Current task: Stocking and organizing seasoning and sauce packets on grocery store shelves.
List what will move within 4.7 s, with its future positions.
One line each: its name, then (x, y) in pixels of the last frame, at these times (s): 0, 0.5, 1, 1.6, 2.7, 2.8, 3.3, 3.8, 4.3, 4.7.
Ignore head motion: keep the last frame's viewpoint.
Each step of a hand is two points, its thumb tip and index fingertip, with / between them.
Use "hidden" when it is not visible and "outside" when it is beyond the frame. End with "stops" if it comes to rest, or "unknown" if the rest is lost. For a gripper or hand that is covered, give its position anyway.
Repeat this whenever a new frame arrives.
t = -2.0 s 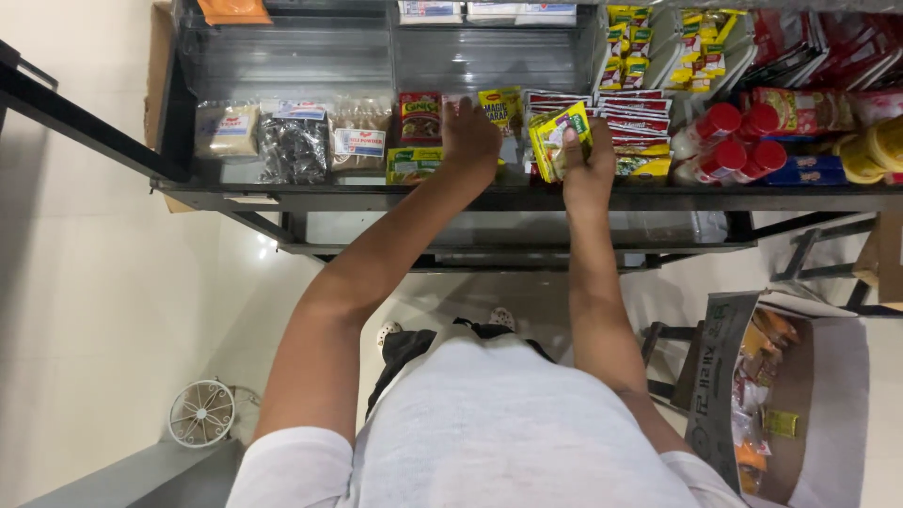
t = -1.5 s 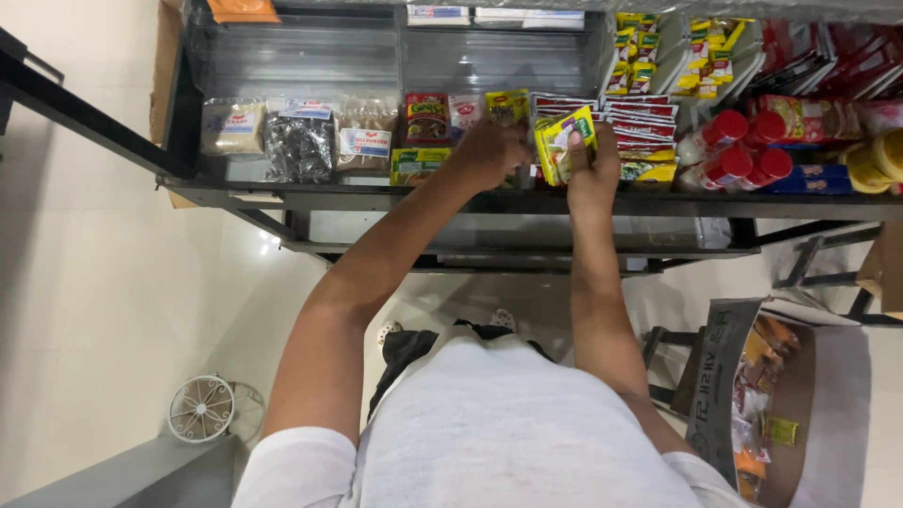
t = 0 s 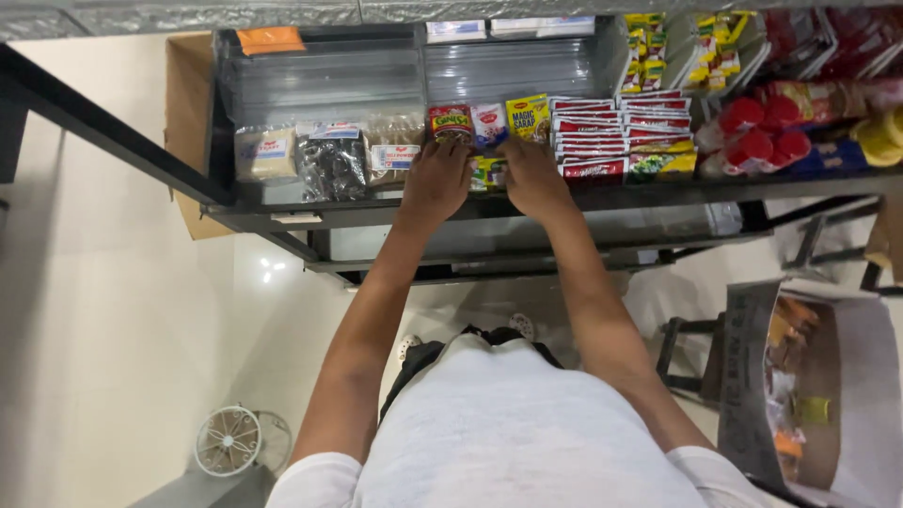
yellow and purple Knorr packet: (498, 172) (520, 170) stops
red Ginisa seasoning packet: hidden hidden hidden hidden hidden hidden hidden (853, 385) (789, 374) (788, 375)
red Ginisa seasoning packet: hidden hidden hidden hidden (756, 413) (756, 413) (756, 413) (756, 413) (743, 406) (779, 407)
left hand: (473, 164)/(466, 149) (478, 257)/(479, 240) (575, 330)/(595, 321) (719, 380)/(742, 372) (814, 368)/(819, 360) (811, 374)/(815, 366) (830, 390)/(836, 385) (869, 402)/(888, 375) (791, 378)/(790, 367) (791, 378)/(787, 366)
right hand: (508, 170)/(502, 152) (500, 269)/(495, 251) (602, 356)/(603, 337) (731, 410)/(729, 407) (812, 424)/(824, 422) (804, 432)/(811, 427) (786, 412)/(786, 394) (845, 402)/(832, 392) (736, 411)/(729, 400) (773, 411)/(772, 409)

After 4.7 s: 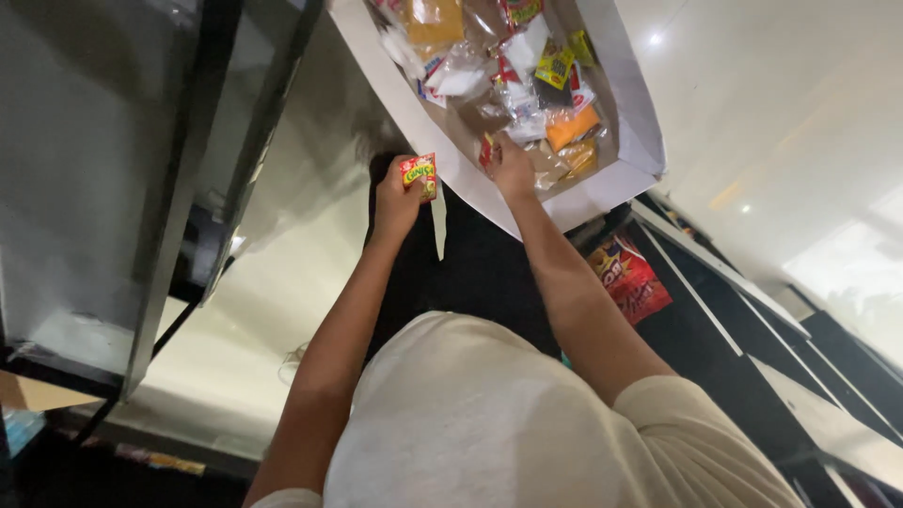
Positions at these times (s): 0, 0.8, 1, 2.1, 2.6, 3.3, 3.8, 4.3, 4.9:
red Ginisa seasoning packet: (418, 175) (214, 341) (107, 451) outside outside outside outside outside outside
red Ginisa seasoning packet: (488, 150) (252, 321) (143, 408) outside outside outside hidden hidden hidden
left hand: (422, 175)/(413, 158) (262, 303)/(245, 289) (158, 399)/(140, 390) outside outside outside outside outside outside
right hand: (493, 148)/(496, 142) (256, 277)/(255, 270) (183, 367)/(166, 357) outside outside outside outside outside outside

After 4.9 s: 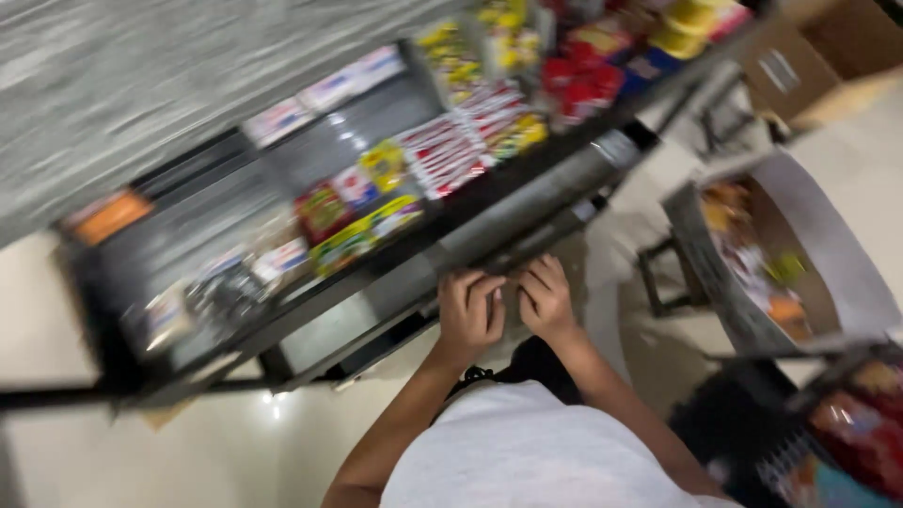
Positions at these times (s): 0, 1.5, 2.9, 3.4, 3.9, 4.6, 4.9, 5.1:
red and white oyster sauce sachet: hidden hidden hidden (894, 232) (894, 232) (864, 214) (877, 204) (886, 209)
left hand: (495, 286)/(498, 273) (834, 181)/(853, 168) (757, 274)/(762, 275) (756, 289)/(775, 293) (745, 286)/(754, 287) (741, 257)/(751, 255) (733, 265)/(741, 259) (734, 265)/(743, 259)
right hand: (524, 285)/(518, 277) (822, 233)/(827, 230) (774, 327)/(770, 327) (778, 325)/(774, 322) (754, 310)/(752, 309) (756, 282)/(767, 277) (757, 281)/(769, 276) (766, 289)/(778, 284)

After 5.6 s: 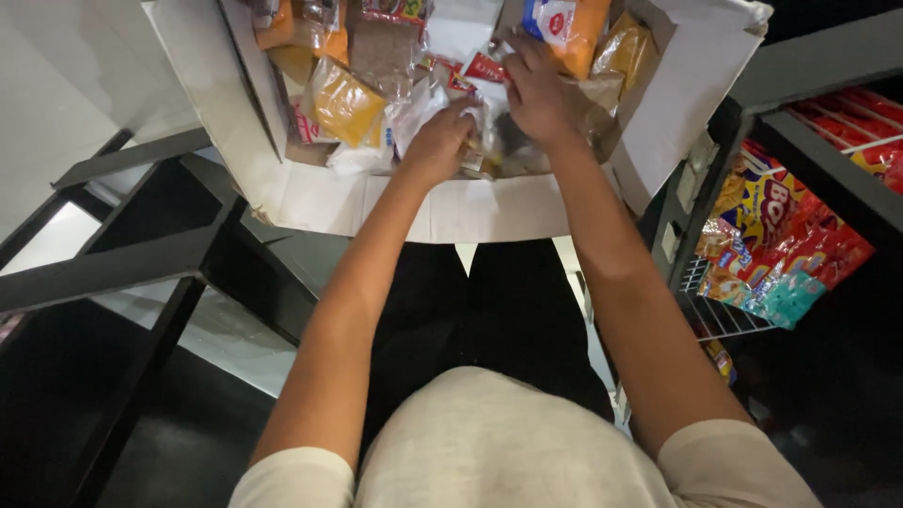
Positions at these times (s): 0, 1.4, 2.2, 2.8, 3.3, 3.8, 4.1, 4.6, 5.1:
red and white oyster sauce sachet: (487, 69) (597, 39) outside (483, 9) outside outside (508, 221) outside outside
bunch of red and yellow seasoning packets: (477, 148) hidden hidden hidden outside (434, 16) (418, 121) (426, 242) (467, 370)
yellow Magic Sarap packet: hidden hidden hidden hidden hidden outside (493, 73) (501, 277) (543, 426)
left hand: (461, 142)/(473, 124) (507, 25)/(459, 50) (510, 23)/(474, 7) outside outside (443, 35)/(417, 5) (421, 121)/(406, 94) (434, 239)/(442, 210) (476, 371)/(484, 342)
right hand: (512, 82)/(508, 53) (564, 81)/(564, 61) (495, 9)/outside (542, 67)/(547, 55) outside (497, 6)/(501, 3) (541, 140)/(545, 134) (496, 313)/(502, 309) (537, 448)/(545, 427)

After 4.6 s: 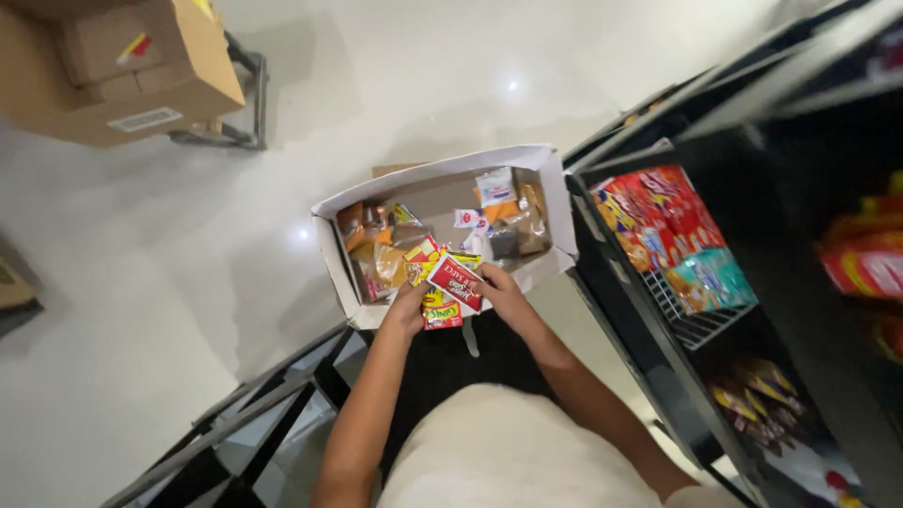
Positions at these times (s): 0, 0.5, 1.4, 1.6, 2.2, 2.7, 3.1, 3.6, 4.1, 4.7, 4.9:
red and white oyster sauce sachet: (457, 281) (509, 341) outside outside outside outside outside outside outside outside outside
bunch of red and yellow seasoning packets: (432, 286) (477, 345) outside outside outside outside outside outside outside outside outside
yellow Magic Sarap packet: (464, 261) (512, 316) outside outside outside outside outside outside outside outside outside
left hand: (434, 278)/(435, 267) (477, 331)/(478, 317) outside outside outside outside outside outside outside outside outside
right hand: (472, 285)/(477, 286) (523, 345)/(526, 335) outside outside outside outside outside outside outside outside outside

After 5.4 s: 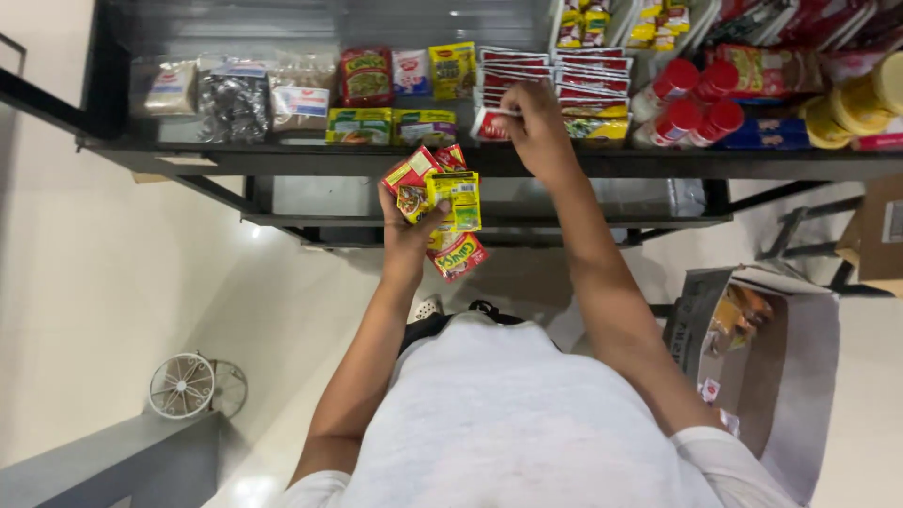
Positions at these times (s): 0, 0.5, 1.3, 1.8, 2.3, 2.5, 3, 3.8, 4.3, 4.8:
red and white oyster sauce sachet: (495, 124) (504, 133) (512, 133) stops
bunch of red and yellow seasoning packets: (435, 205) (424, 205) (450, 249) (492, 284) (564, 270) (593, 277) (611, 330) (611, 333) (636, 369) (639, 354)
yellow Magic Sarap packet: (454, 200) (442, 196) (474, 225) (532, 245) (600, 262) (631, 283) (649, 353) (647, 341) (662, 392) (668, 381)
left hand: (447, 207)/(414, 178) (433, 201)/(402, 179) (447, 227)/(422, 209) (496, 265)/(462, 241) (580, 266)/(566, 238) (612, 277)/(609, 245) (633, 335)/(646, 301) (637, 336)/(644, 302) (661, 378)/(678, 350) (662, 364)/(681, 339)
right hand: (498, 120)/(514, 110) (484, 133)/(493, 140) (495, 253)/(493, 240) (559, 218)/(558, 221) (621, 262)/(629, 263) (651, 289)/(658, 295) (673, 371)/(669, 371) (672, 349)/(670, 354) (677, 411)/(672, 411) (686, 403)/(677, 405)

